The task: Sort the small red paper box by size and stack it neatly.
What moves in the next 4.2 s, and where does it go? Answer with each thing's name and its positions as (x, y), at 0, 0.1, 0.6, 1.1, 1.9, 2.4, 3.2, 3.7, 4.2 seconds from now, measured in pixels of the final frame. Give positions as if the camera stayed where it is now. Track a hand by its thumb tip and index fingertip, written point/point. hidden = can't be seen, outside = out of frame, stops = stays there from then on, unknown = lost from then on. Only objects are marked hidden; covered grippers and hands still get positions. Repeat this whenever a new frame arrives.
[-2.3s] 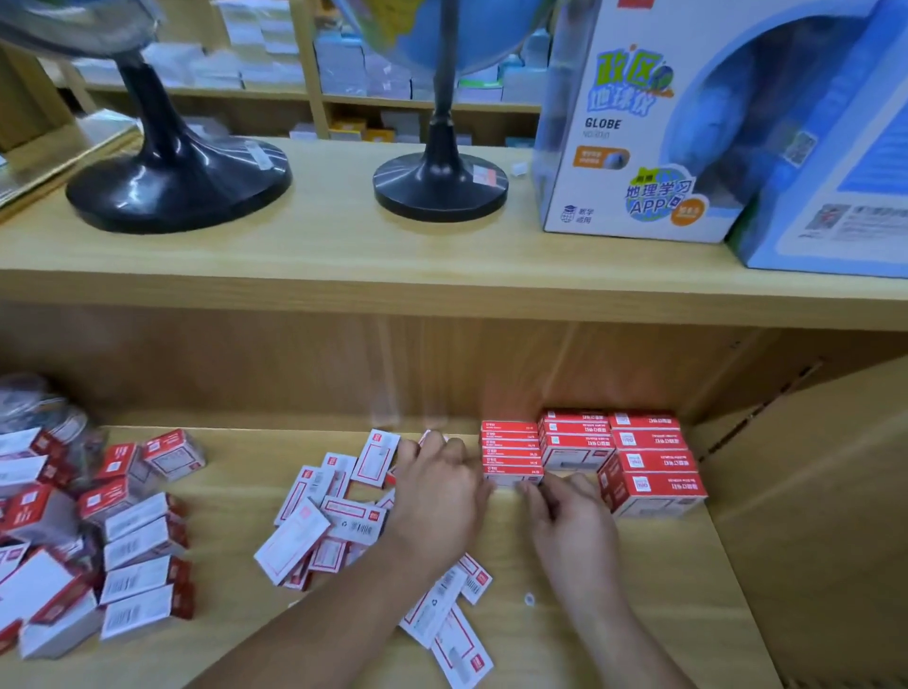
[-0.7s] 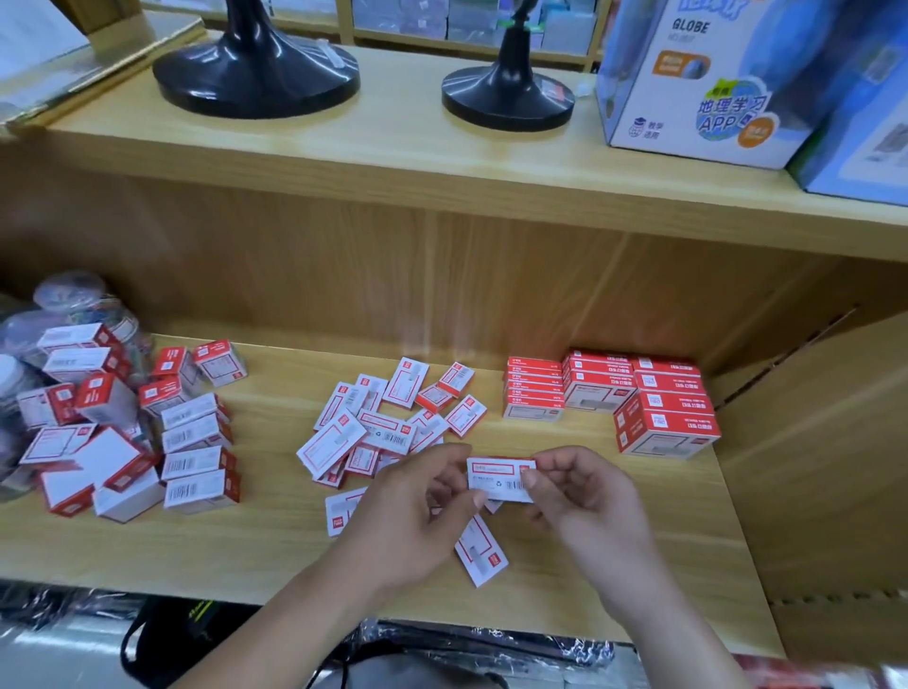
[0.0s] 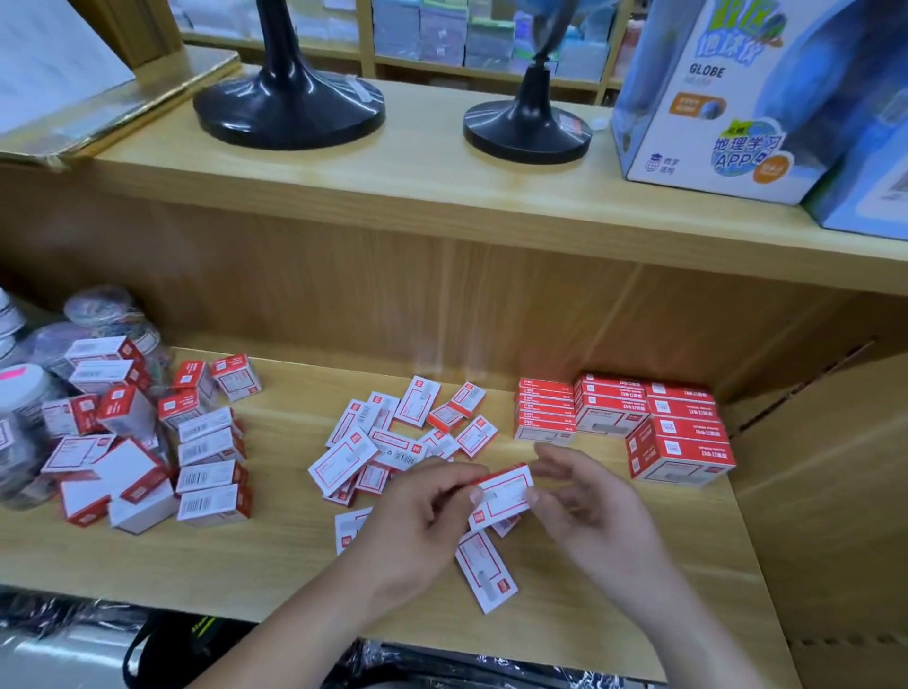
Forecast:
small red and white box: (501, 497) (506, 495) (576, 487) (563, 481) (543, 444) (543, 437) stops
small red and white box: (485, 571) (485, 571) (485, 571) (491, 583) (498, 541) (542, 452) stops
small red and white box: (352, 530) (352, 530) (352, 530) (352, 530) (352, 530) (352, 530) (352, 530) (430, 522) (425, 516)
left hand: (479, 487)/(496, 472) (482, 484)/(498, 473) (493, 511)/(480, 493) (476, 588)/(496, 562) (472, 529)/(483, 515) (518, 459)/(513, 444) (529, 447)/(503, 451) (403, 539)/(404, 510) (413, 542)/(405, 499)
right hand: (531, 498)/(532, 452) (527, 496)/(524, 464) (577, 476)/(567, 445) (554, 511)/(572, 469) (565, 457)/(563, 447) (566, 475)/(564, 442) (563, 458)/(561, 445) (477, 522)/(487, 513) (469, 550)/(477, 529)

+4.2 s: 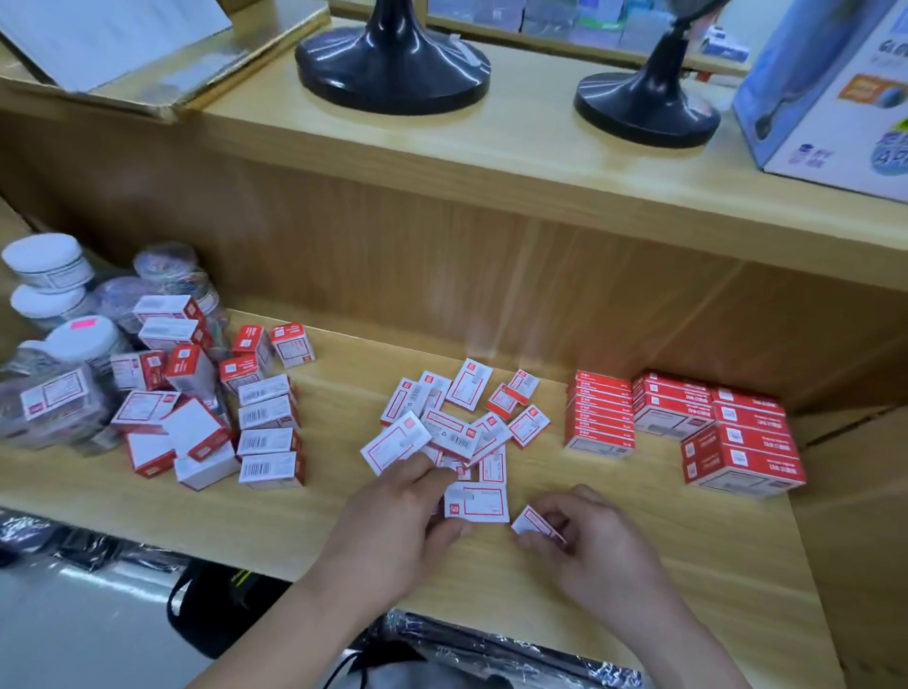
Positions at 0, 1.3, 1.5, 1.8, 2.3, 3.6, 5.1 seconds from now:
small red and white box: (394, 443) (532, 407) (532, 438) (534, 472) (575, 467) (575, 435) (602, 461)
small red and white box: (450, 433) (599, 467) (581, 455) (573, 466) (576, 451) (583, 423) (602, 450)
small red and white box: (477, 501) (417, 516) stops
left hand: (470, 527)/(460, 483) (516, 411)/(513, 413) (515, 431)/(518, 432) (513, 465)/(542, 447) (547, 455)/(562, 431) (532, 424)/(542, 399) (576, 461)/(565, 441)
right hand: (523, 540)/(529, 520) (603, 453)/(602, 423) (590, 462)/(593, 434) (588, 462)/(588, 444) (583, 480)/(585, 450) (595, 439)/(599, 421) (618, 482)/(635, 457)

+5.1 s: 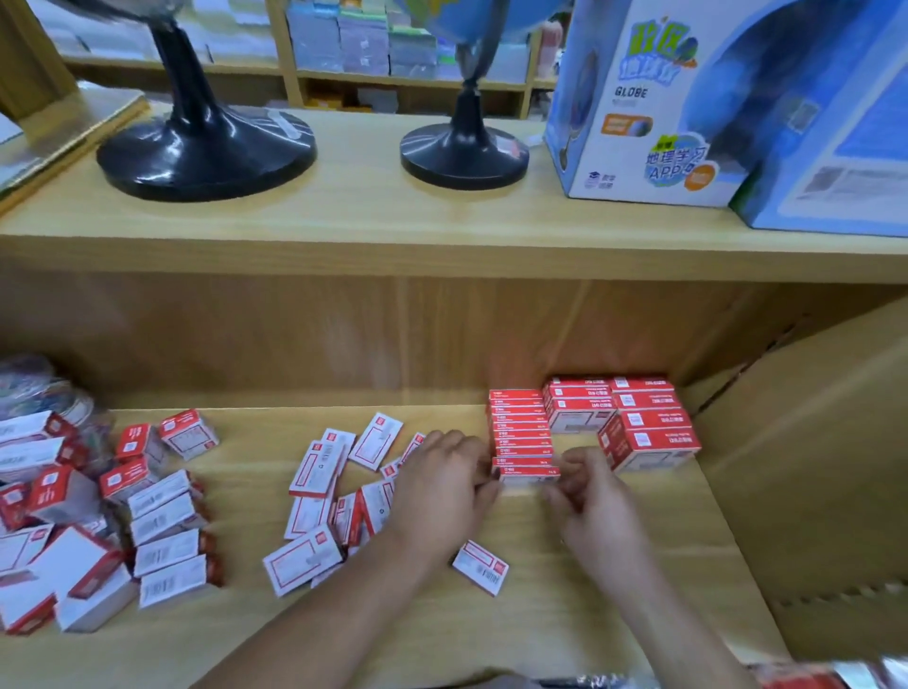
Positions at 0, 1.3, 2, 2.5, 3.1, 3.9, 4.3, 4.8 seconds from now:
small red and white box: (302, 560) (314, 550) (314, 551) (390, 531) (510, 527) (532, 526) (544, 502) (537, 495)
small red and white box: (377, 506) (377, 506) (371, 515) (461, 511) (599, 510) (560, 504) (543, 484) (535, 483)
left hand: (502, 482)/(489, 464) (340, 603)/(334, 555) (315, 562)/(307, 534) (368, 550)/(383, 534) (492, 531)/(509, 509) (510, 532)/(523, 514) (520, 509)/(517, 498) (525, 492)/(501, 476)
right hand: (546, 490)/(556, 462) (433, 567)/(444, 548) (361, 540)/(376, 522) (468, 536)/(456, 499) (627, 553)/(590, 512) (585, 516)/(574, 498) (568, 526)/(572, 475) (546, 503)/(548, 477)

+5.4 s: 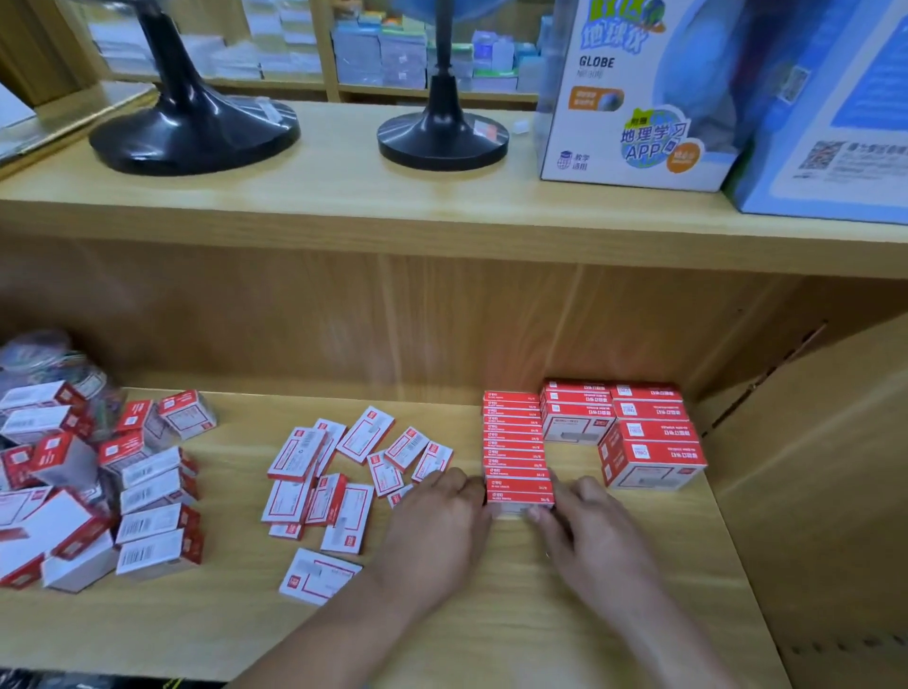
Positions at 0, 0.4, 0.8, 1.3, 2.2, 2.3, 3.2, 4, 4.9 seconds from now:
small red and white box: (321, 577) (321, 577) (321, 577) (321, 577) (321, 577) (319, 578) (307, 590) (445, 546) (528, 528)
small red and white box: (297, 452) (297, 452) (296, 442) (311, 458) (341, 504) (347, 502) (386, 517) (528, 541) (527, 512)
left hand: (497, 502)/(484, 501) (455, 506)/(453, 516) (312, 471)/(313, 446) (300, 483)/(294, 430) (326, 523)/(323, 509) (337, 526)/(332, 506) (322, 603)/(278, 574) (441, 556)/(443, 539) (505, 546)/(496, 531)
right hand: (532, 506)/(534, 465) (550, 538)/(563, 506) (403, 512)/(393, 495) (360, 540)/(377, 506) (356, 518)/(339, 486) (343, 533)/(328, 518) (383, 542)/(386, 531) (543, 559)/(525, 535) (564, 554)/(548, 529)

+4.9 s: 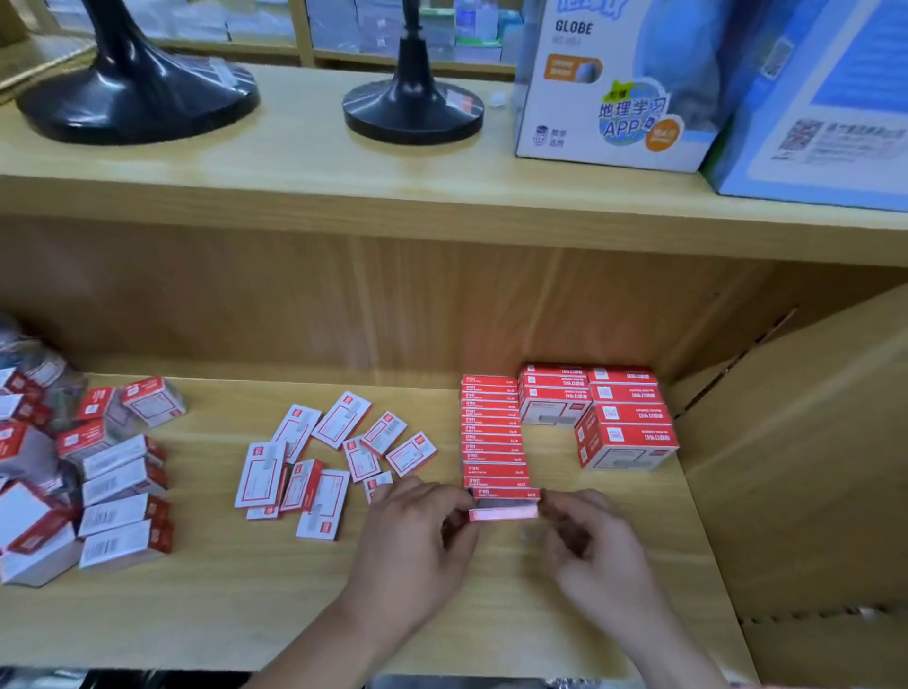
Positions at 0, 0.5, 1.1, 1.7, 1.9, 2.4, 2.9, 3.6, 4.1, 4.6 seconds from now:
small red and white box: (295, 430) (295, 430) (295, 430) (295, 430) (295, 430) (295, 430) (294, 428) (255, 430) (436, 587) (488, 549)
small red and white box: (340, 419) (340, 419) (340, 419) (340, 419) (340, 419) (340, 419) (331, 437) (333, 434) (472, 532) (496, 517)
left hand: (481, 528)/(472, 514) (476, 516)/(458, 503) (451, 525)/(444, 508) (320, 585)/(322, 550) (271, 555)/(283, 528) (278, 513)/(296, 477) (288, 440)/(271, 447) (247, 450)/(242, 449) (414, 599)/(404, 573) (465, 562)/(459, 533)
right hand: (539, 534)/(524, 511) (519, 515)/(516, 486) (525, 518)/(525, 505) (380, 569)/(393, 541) (335, 541)/(373, 513) (314, 456)/(337, 414) (294, 479)/(322, 448) (318, 441)/(325, 417) (486, 549)/(487, 537) (518, 538)/(517, 507)

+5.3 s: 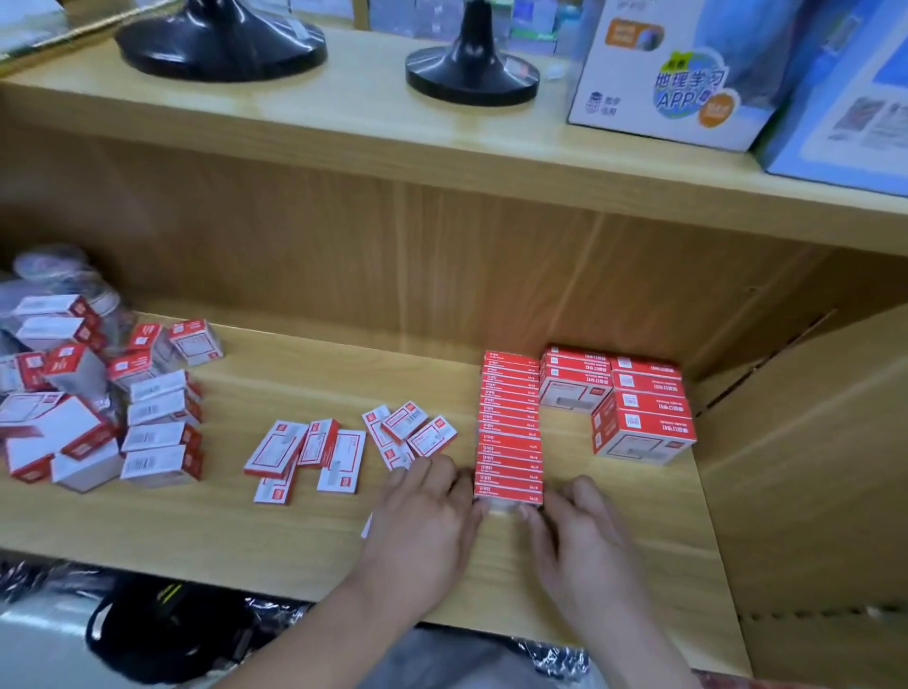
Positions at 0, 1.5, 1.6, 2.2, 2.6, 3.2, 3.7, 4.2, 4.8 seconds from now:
small red and white box: (508, 497) (484, 490) (484, 490) (484, 490) (484, 490) hidden hidden hidden hidden
small red and white box: (508, 484) (487, 480) (487, 480) (487, 480) (487, 480) hidden hidden hidden hidden
small red and white box: (342, 460) (305, 482) (266, 480) (222, 477) (408, 561) (497, 523) (507, 519) stops
small red and white box: (275, 448) (275, 448) (275, 448) (284, 407) (466, 531) (505, 509) stops
left hand: (483, 501)/(466, 490) (289, 507)/(290, 501) (255, 507)/(249, 510) (214, 503)/(198, 523) (384, 563)/(383, 555) (464, 545)/(444, 536) (476, 519)/(454, 493) (429, 543)/(441, 520) (312, 506)/(325, 452)
right hand: (526, 509)/(529, 499) (303, 412)/(315, 411) (274, 410)/(300, 390) (284, 403)/(290, 382) (478, 553)/(470, 527) (546, 561)/(534, 508) (519, 536)/(519, 503) (524, 559)/(558, 504) (325, 483)/(397, 404)

